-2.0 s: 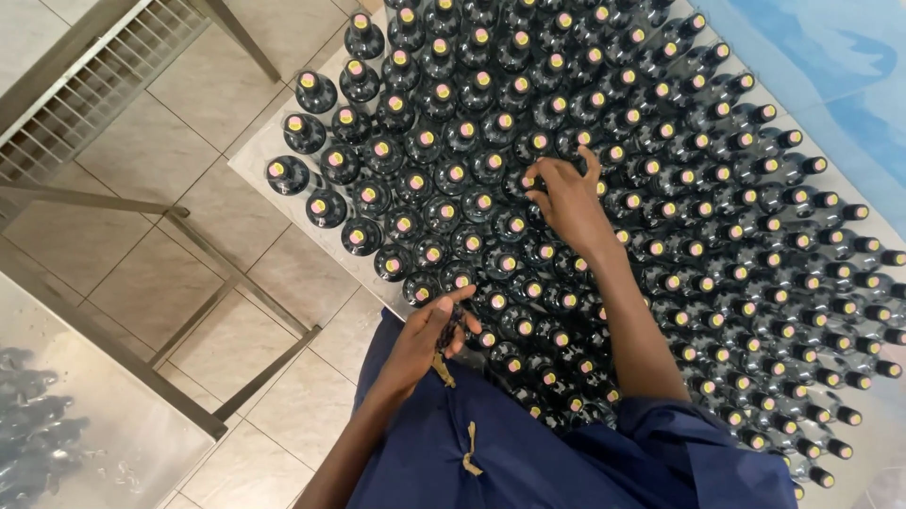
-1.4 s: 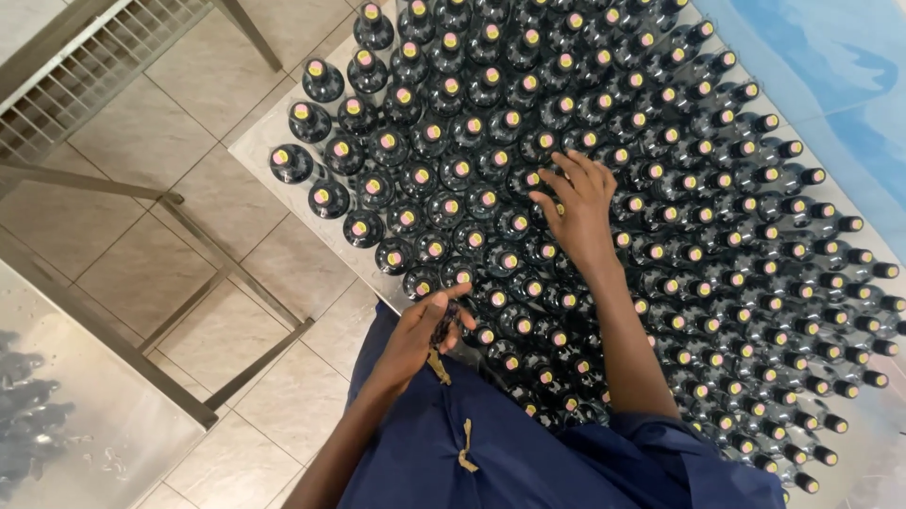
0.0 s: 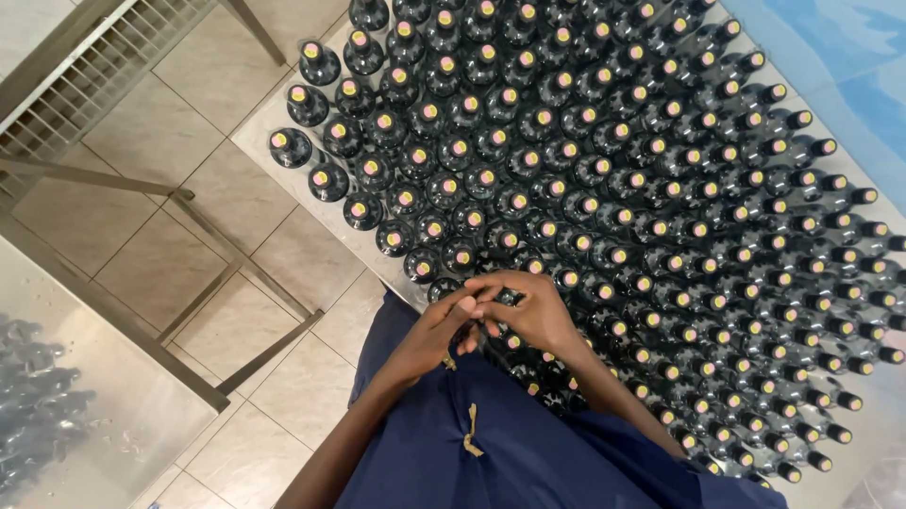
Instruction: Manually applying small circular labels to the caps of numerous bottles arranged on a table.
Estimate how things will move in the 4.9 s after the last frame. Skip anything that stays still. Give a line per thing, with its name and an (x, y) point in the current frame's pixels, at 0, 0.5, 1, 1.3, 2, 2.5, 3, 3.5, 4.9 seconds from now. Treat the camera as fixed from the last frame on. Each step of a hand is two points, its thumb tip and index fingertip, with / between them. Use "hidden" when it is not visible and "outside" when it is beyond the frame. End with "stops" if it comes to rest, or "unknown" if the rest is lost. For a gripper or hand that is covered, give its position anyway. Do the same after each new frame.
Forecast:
stack of dark-printed clear plastic cap seals: (462, 332) (450, 316) (444, 315) (447, 313) (449, 315) (452, 323) (440, 313) (432, 313) (423, 318)
clear plastic cap seal: (471, 298) (519, 199) (519, 201) (519, 203) (518, 204) hidden hidden hidden hidden
clear plastic cap seal: hidden hidden hidden hidden hidden (460, 294) (475, 205) (471, 222) hidden
left hand: (470, 296)/(491, 277) (446, 286)/(470, 268) (441, 283)/(466, 267) (445, 284)/(470, 268) (445, 283)/(468, 265) (456, 291)/(476, 274) (437, 284)/(459, 267) (429, 282)/(452, 264) (419, 289)/(442, 267)
right hand: (471, 309)/(466, 276) (534, 192)/(533, 180) (513, 208)/(513, 193) (518, 213)/(528, 201) (515, 220)/(514, 190) (461, 302)/(458, 274) (480, 207)/(477, 188) (471, 230)/(470, 215) (442, 274)/(439, 251)

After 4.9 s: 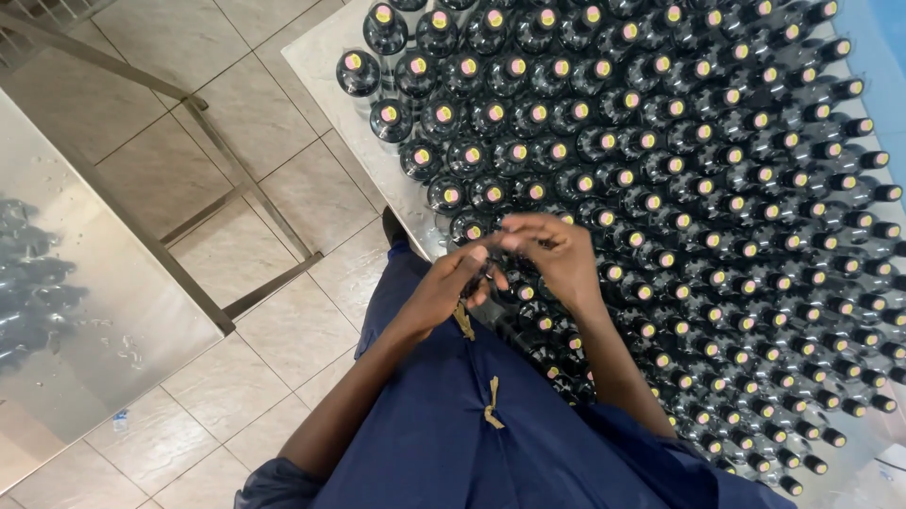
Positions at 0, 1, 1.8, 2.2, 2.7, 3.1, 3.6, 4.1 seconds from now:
stack of dark-printed clear plastic cap seals: (474, 281) (447, 276) (455, 329) (454, 360) (403, 330) (362, 311) (358, 286) (370, 294)
clear plastic cap seal: (494, 242) (493, 194) hidden hidden hidden hidden hidden hidden
clear plastic cap seal: hidden hidden (462, 307) (463, 334) (452, 222) (443, 205) (445, 197) (433, 198)
left hand: (479, 250)/(502, 232) (445, 241)/(472, 229) (461, 295)/(481, 270) (461, 330)/(484, 307) (394, 304)/(421, 275) (347, 284)/(385, 261) (349, 253)/(390, 242) (371, 264)/(405, 256)
right hand: (503, 240)/(504, 215) (491, 206)/(500, 204) (462, 313)/(463, 278) (465, 334)/(462, 303) (461, 213)/(453, 196) (448, 202)/(441, 190) (449, 210)/(453, 202) (427, 241)/(435, 208)

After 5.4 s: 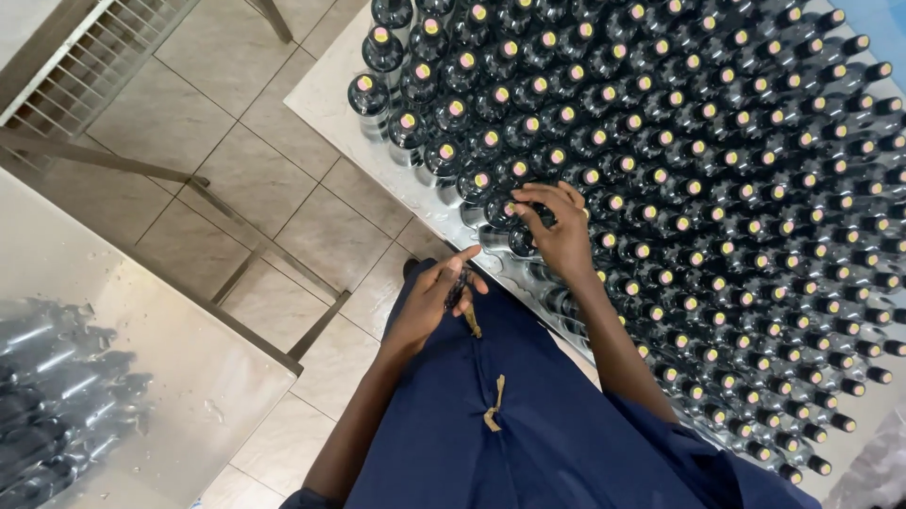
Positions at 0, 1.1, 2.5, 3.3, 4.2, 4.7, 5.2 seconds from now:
stack of dark-printed clear plastic cap seals: (456, 291) (472, 299) (522, 319) (566, 292) (574, 296) (559, 295) (557, 294)
clear plastic cap seal: hidden hidden hidden (576, 268) (587, 271) (610, 167) (600, 171)
left hand: (457, 260)/(478, 249) (468, 269)/(485, 248) (513, 295)/(522, 272) (571, 256)/(581, 239) (580, 268)/(589, 246) (559, 267)/(568, 247) (554, 266)/(566, 248)
right hand: (517, 207)/(517, 195) (492, 286)/(500, 254) (556, 207)/(557, 195) (573, 284)/(569, 251) (588, 268)/(583, 235) (617, 163)/(621, 144) (596, 183)/(604, 172)

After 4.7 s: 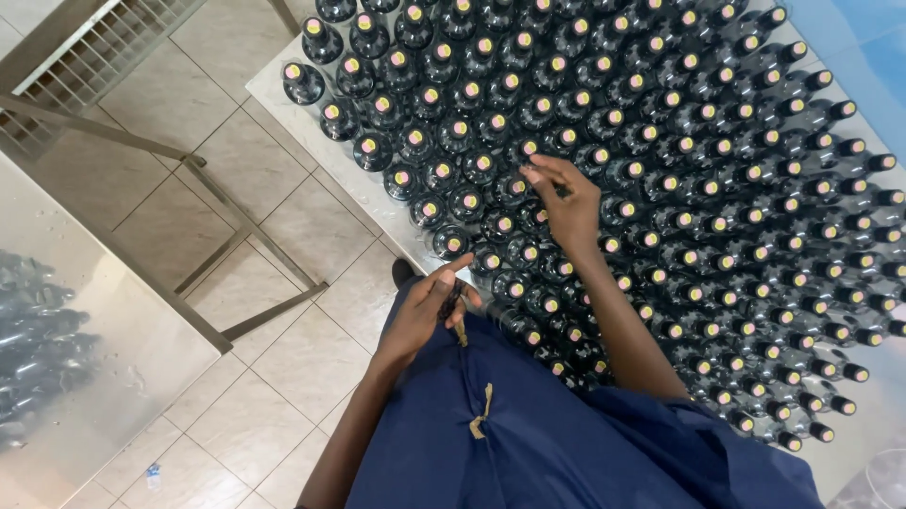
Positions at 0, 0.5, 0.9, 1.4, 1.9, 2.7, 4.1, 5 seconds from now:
stack of dark-printed clear plastic cap seals: (450, 301) (452, 300) (454, 295) (456, 290) (468, 282) (472, 291) (484, 286) (496, 287)
left hand: (449, 272)/(471, 254) (448, 271)/(471, 256) (454, 267)/(476, 252) (454, 262)/(478, 248) (464, 255)/(487, 240) (474, 260)/(496, 252) (484, 255)/(499, 243) (499, 259)/(519, 249)
right hand: (527, 175)/(533, 156) (514, 193)/(523, 183) (511, 193)/(524, 178) (511, 199)/(522, 185) (492, 269)/(498, 237) (546, 206)/(546, 170) (533, 241)/(555, 227) (553, 219)/(558, 219)

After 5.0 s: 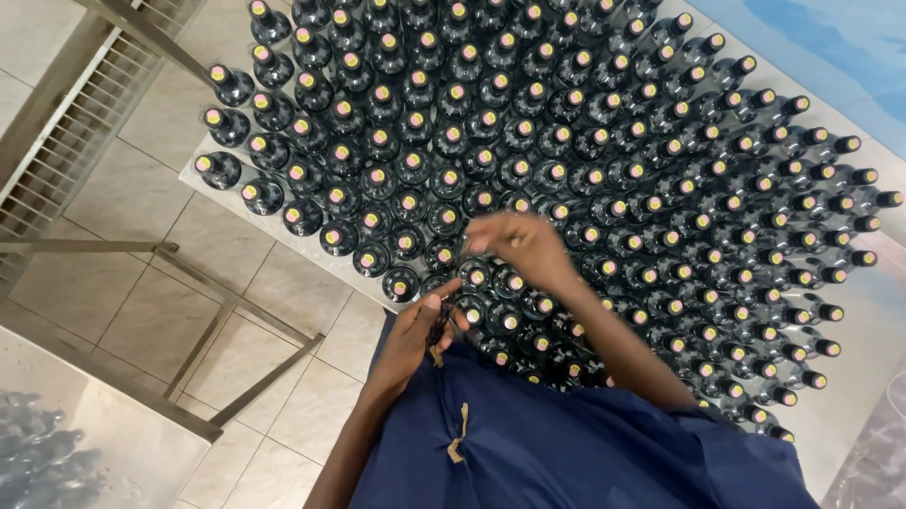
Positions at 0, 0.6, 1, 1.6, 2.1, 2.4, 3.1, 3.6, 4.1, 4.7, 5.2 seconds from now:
stack of dark-printed clear plastic cap seals: (439, 322) (418, 321) (424, 319) (422, 318) (428, 318) (431, 321) (441, 333) (414, 336) (418, 335) (413, 335) (421, 331)
clear plastic cap seal: (469, 245) (527, 126) (527, 127) (527, 127) (526, 128) (526, 128) hidden hidden hidden hidden hidden
clear plastic cap seal: hidden hidden hidden hidden hidden hidden (445, 300) (482, 147) (486, 158) (484, 159) hidden
left hand: (433, 296)/(456, 279) (409, 294)/(436, 278) (414, 292)/(440, 277) (411, 292)/(438, 276) (419, 292)/(445, 277) (423, 294)/(447, 277) (435, 306)/(462, 287) (405, 311)/(428, 288) (409, 311)/(434, 290) (404, 310)/(430, 290) (403, 301)/(439, 289)
right hand: (474, 245)/(479, 243) (524, 126)/(524, 113) (521, 135)/(531, 116) (524, 137)/(519, 115) (522, 145)/(518, 112) (502, 197)/(508, 181) (453, 305)/(442, 285) (486, 141)/(480, 126) (484, 165)/(487, 157) (489, 179)/(492, 158) (422, 333)/(424, 307)

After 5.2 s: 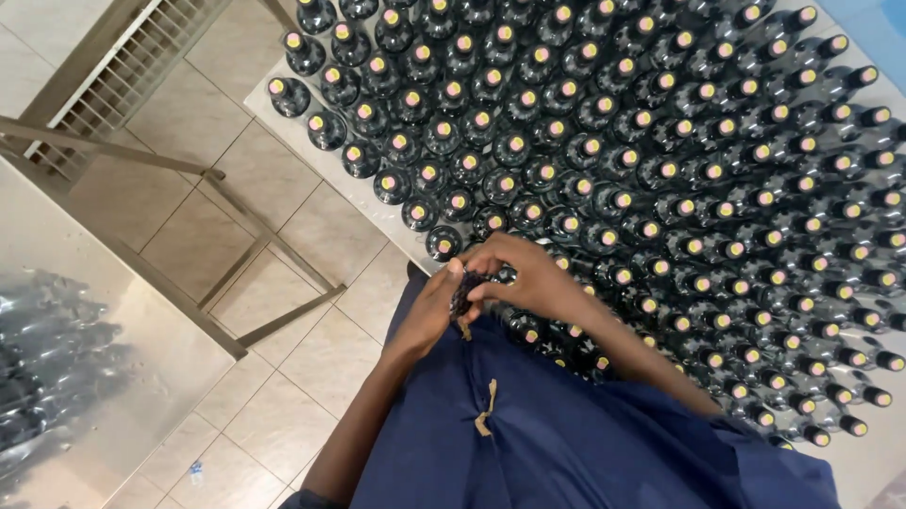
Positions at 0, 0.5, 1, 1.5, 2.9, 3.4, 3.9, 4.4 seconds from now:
stack of dark-printed clear plastic cap seals: (463, 294) (472, 300) (467, 299) (464, 299) (465, 293) (465, 292) (463, 299) (449, 340)
clear plastic cap seal: hidden (477, 274) (573, 157) (602, 129) (596, 149) (594, 148) (592, 148) hidden
left hand: (453, 260)/(487, 256) (475, 268)/(501, 258) (466, 270)/(490, 254) (462, 270)/(488, 257) (460, 265)/(486, 251) (461, 264)/(486, 251) (460, 271)/(487, 259) (447, 311)/(477, 294)
right hand: (468, 295)/(474, 269) (485, 279)/(477, 260) (580, 157)/(590, 177) (608, 124)/(600, 117) (601, 150)/(598, 135) (592, 163)/(592, 135) (589, 165)/(588, 136) (606, 222)/(605, 200)

